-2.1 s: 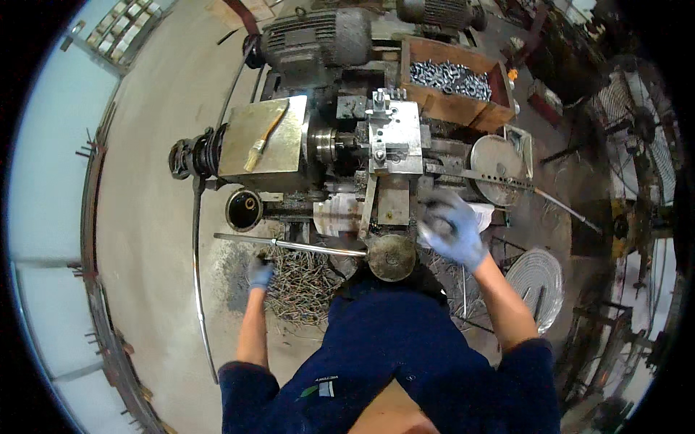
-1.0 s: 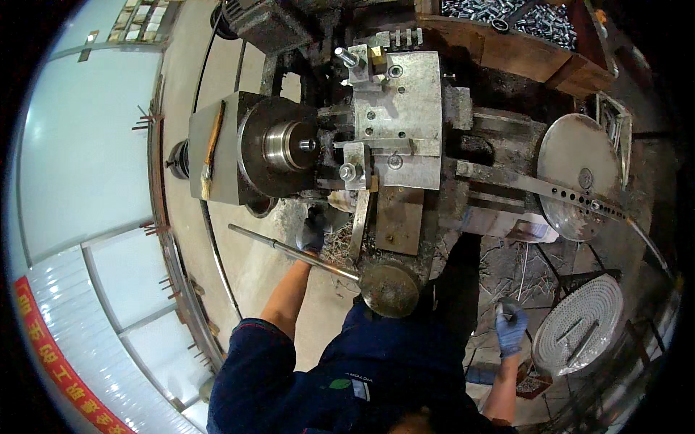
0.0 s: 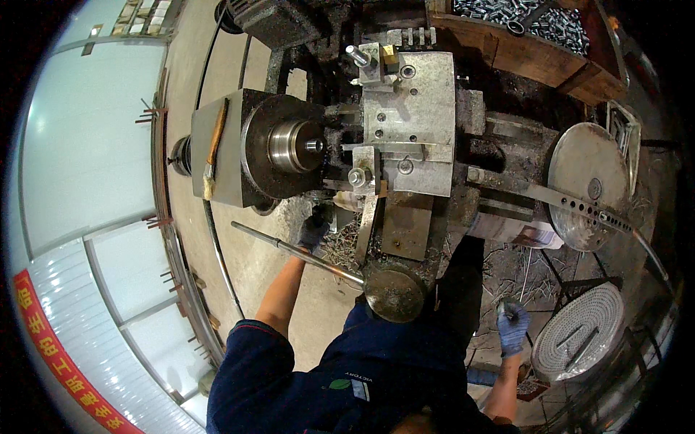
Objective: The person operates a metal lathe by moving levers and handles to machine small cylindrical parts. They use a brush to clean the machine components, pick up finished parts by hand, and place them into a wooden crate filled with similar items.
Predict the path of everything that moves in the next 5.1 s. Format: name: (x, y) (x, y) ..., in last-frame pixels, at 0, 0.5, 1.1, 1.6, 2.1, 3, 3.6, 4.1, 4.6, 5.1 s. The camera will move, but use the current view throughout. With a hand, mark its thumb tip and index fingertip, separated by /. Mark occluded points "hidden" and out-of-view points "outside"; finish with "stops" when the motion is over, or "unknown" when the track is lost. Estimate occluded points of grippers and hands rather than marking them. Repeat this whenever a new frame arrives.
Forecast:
steel feed lever on disc: (654, 258) (654, 258) (654, 258) (640, 249) (599, 284) (563, 310) (557, 309) (551, 306) (546, 303) (540, 302)
left hand: (329, 222)/(327, 222) (323, 223)/(325, 211) (284, 230)/(285, 222) (262, 226)/(274, 224) (277, 207)/(283, 203) stops
right hand: (502, 308)/(504, 305) (501, 309)/(503, 306) (628, 281)/(648, 274) (647, 278)/(657, 275) (590, 335)/(599, 336) (530, 363)/(530, 369) (514, 368)/(512, 375) (505, 366)/(501, 375) (495, 362)/(492, 373) (487, 360)/(484, 369)

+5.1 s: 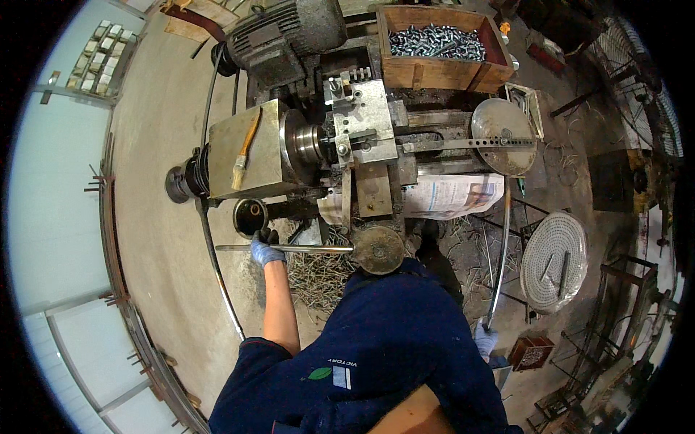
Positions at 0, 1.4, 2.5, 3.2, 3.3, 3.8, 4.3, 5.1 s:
steel feed lever on disc: (503, 254) (492, 255) (488, 255) (482, 254) (481, 254) (479, 251) (476, 249) (476, 245)
right hand: (480, 319)/(482, 330) (467, 319)/(461, 327) (457, 322)/(455, 320) (447, 317)/(443, 321) (444, 316)/(440, 321) (452, 319)/(445, 316) (437, 315)/(433, 317) (433, 316)/(429, 318)

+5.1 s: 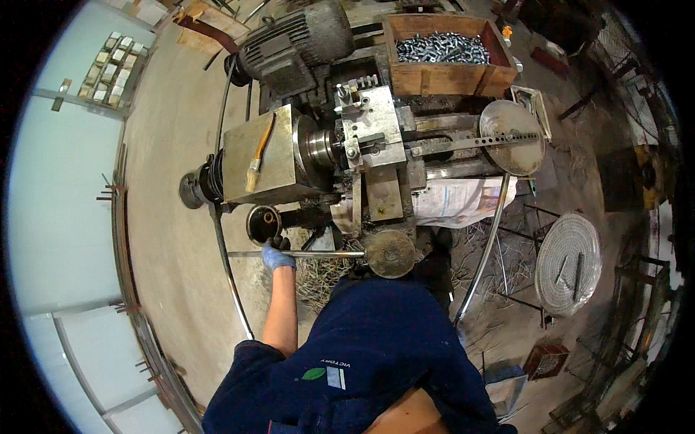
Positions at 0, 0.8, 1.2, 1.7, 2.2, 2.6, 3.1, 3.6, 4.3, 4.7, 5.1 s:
steel feed lever on disc: (488, 250) (488, 242) (485, 239) (549, 229) (575, 162) (576, 143) stops
long curved steel lever: (227, 269) (227, 269) (227, 269) (227, 269) (227, 269) (227, 269) (227, 269) (227, 269) (214, 297) (228, 303) (241, 303)
small cylindrical metal part: (337, 144) (337, 144) (337, 144) (337, 144) (337, 144) (337, 144) (337, 144) (337, 144) (315, 150) (314, 152) hidden
left hand: (268, 237)/(271, 235) (267, 238)/(269, 238) (267, 238)/(268, 240) (267, 240)/(271, 238) (269, 248)/(274, 246) (272, 264)/(278, 260) (315, 241)/(316, 234) (318, 247)/(314, 242) (238, 283)/(234, 278) (240, 331)/(253, 331) (264, 331)/(271, 333)
right hand: (446, 323)/(441, 325) (452, 300)/(454, 299) (445, 299)/(446, 299) (558, 280)/(563, 279) (597, 170)/(607, 165) (575, 174)/(589, 169) (542, 271)/(543, 274) (532, 191)/(535, 193) (322, 166)/(336, 149) (312, 174)/(332, 154) (315, 140)/(329, 127)

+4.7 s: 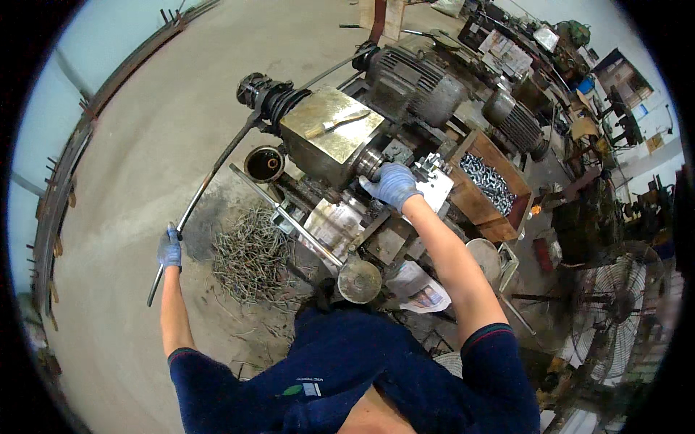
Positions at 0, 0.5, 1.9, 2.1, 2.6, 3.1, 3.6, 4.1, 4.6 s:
long curved steel lever: (198, 197) (215, 209) (283, 215) stops
small cylindrical metal part: (380, 170) hidden (436, 293) (436, 291) (437, 291) (442, 302) (443, 315) (448, 309) (450, 313)
steel plug gauge rod: (435, 388) (435, 388) (435, 388) (435, 388) (435, 388) (435, 388) (432, 389) (430, 390) (478, 340)
left hand: (171, 226)/(177, 237) (197, 247)/(196, 254) (437, 288)/(441, 296) (437, 284)/(440, 295) (435, 285)/(442, 294) (448, 295)/(453, 306) (451, 309)/(454, 314) (457, 304)/(460, 311) (463, 310)/(461, 312)
right hand: (362, 181)/(383, 182) (400, 168)/(408, 169) (433, 316)/(442, 303) (434, 314)/(444, 300) (433, 314)/(444, 300) (448, 340)/(456, 332) (422, 381)/(424, 391) (429, 390)/(427, 395) (476, 364)/(480, 353)

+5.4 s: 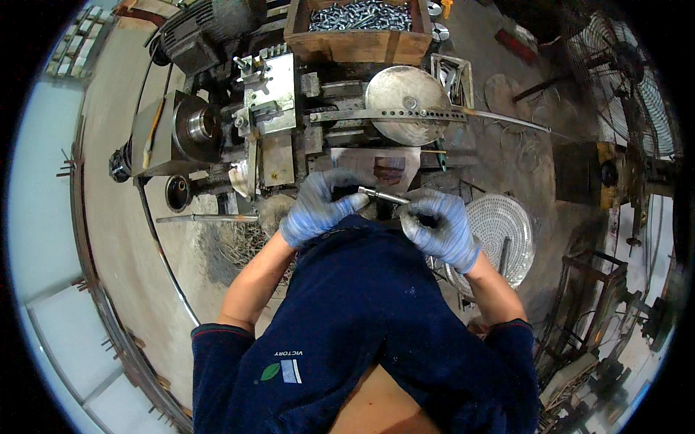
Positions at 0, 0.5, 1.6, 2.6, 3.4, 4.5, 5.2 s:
small cylindrical metal part: (365, 191) (338, 165) (351, 177) (335, 174) (305, 182) (319, 188) (328, 180)
steel plug gauge rod: (391, 197) (445, 179) (400, 158) (548, 196) hidden (291, 205) (328, 213)
left hand: (366, 197)/(370, 184) (331, 171)/(347, 153) (349, 185)/(360, 171) (329, 179)/(346, 164) (297, 186)/(316, 171) (316, 203)/(329, 198) (332, 185)/(338, 196)
right hand: (399, 228)/(402, 211) (473, 210)/(449, 209) (401, 200)/(386, 176) (510, 206)/(498, 202) outside (314, 228)/(325, 224) (317, 245)/(329, 248)

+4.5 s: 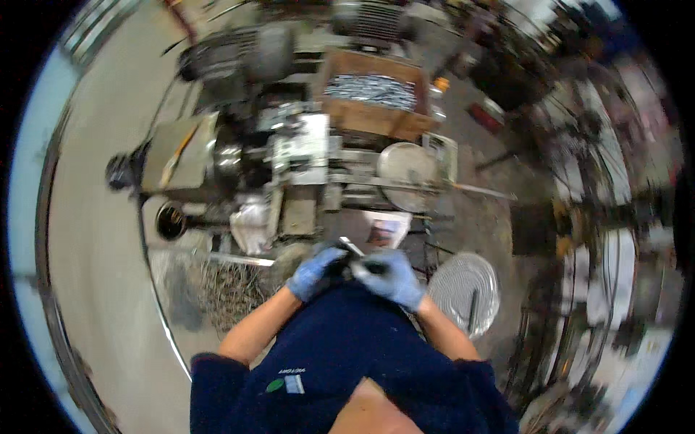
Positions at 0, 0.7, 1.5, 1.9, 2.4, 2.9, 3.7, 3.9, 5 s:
small cylindrical metal part: (344, 241) (357, 235) (468, 116) hidden hidden hidden hidden hidden hidden
steel plug gauge rod: (356, 251) (363, 259) (330, 217) (353, 225) (355, 234) (337, 236) (280, 330) (278, 334) (265, 361)
orange-handled tool: (441, 85) (441, 85) (441, 85) (443, 93) (449, 91) (465, 115) (349, 91) (320, 103) (265, 172)
left hand: (343, 254)/(351, 251) (362, 239)/(362, 250) (322, 185)/(330, 196) (331, 198)/(346, 210) (328, 209)/(336, 217) (314, 208)/(323, 217) (247, 317)/(264, 325) (247, 324)/(263, 331) (239, 357)/(248, 358)
right hand: (355, 274)/(359, 271) (352, 289)/(359, 293) (469, 113)/(463, 122) (439, 96)/(438, 97) (441, 91)/(444, 91) (458, 124)/(457, 122) (355, 101)/(367, 90) (335, 106)/(343, 86) (277, 171)/(279, 154)

